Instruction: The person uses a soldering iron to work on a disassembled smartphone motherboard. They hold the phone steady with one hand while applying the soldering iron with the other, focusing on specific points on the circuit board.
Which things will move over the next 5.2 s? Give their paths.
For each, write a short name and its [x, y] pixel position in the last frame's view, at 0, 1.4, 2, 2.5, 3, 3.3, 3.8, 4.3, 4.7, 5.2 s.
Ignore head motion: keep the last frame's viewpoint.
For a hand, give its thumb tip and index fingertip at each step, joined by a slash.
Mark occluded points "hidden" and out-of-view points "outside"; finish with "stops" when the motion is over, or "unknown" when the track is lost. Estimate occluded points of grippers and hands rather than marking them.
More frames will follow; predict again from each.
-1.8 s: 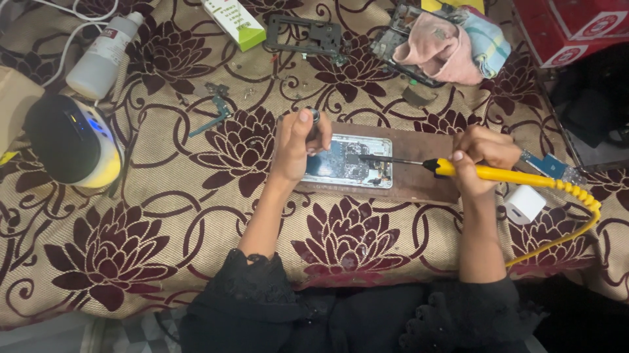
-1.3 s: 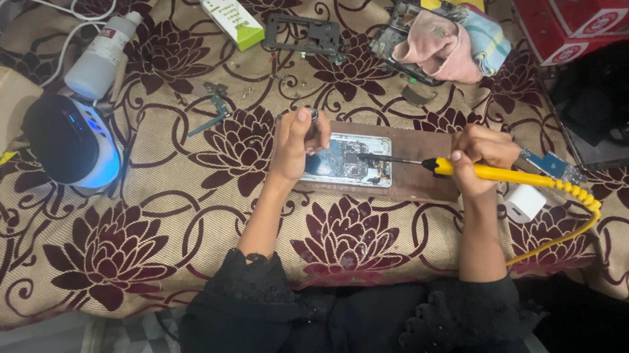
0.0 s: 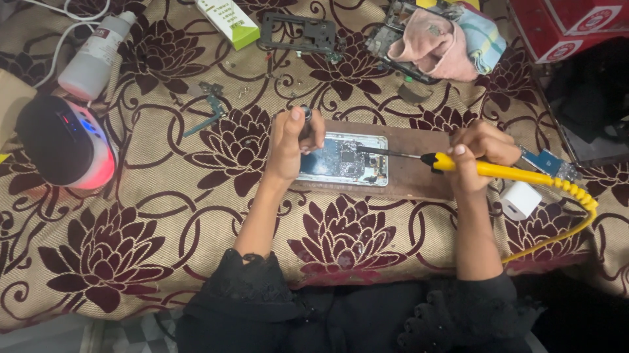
yellow soldering iron: [474, 168] [468, 168] [463, 171] [463, 169] stops
right hand: [459, 143]/[469, 160] [452, 147]/[464, 161] [446, 151]/[463, 164] [444, 150]/[464, 163] [447, 141]/[460, 157] stops

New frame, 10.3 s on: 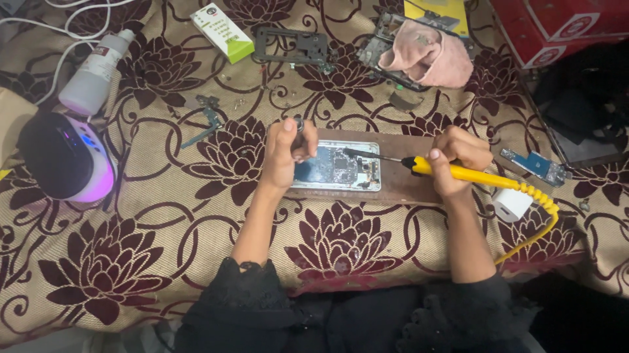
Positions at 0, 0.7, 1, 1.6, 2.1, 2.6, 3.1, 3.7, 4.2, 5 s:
yellow soldering iron: [450, 171] [452, 170] [447, 169] [446, 171] [450, 169] [443, 170] [443, 172] [443, 168] [448, 168] [456, 159]
small metal screwdriver: [297, 131] [299, 130] [300, 131] [300, 131] [301, 131] [302, 131] [302, 131] [301, 129] [296, 132] [297, 118]
left hand: [288, 125]/[310, 155] [290, 124]/[312, 153] [290, 123]/[313, 153] [289, 124]/[312, 153] [291, 124]/[313, 153] [293, 123]/[314, 154] [292, 123]/[314, 153] [291, 121]/[313, 153] [276, 126]/[311, 152] [311, 122]/[317, 117]

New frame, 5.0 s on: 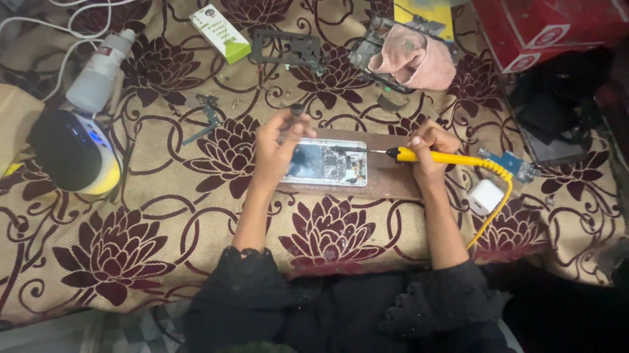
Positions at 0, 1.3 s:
small metal screwdriver: [291, 121] [286, 157]
left hand: [304, 124]/[309, 119] [299, 146]/[285, 132]

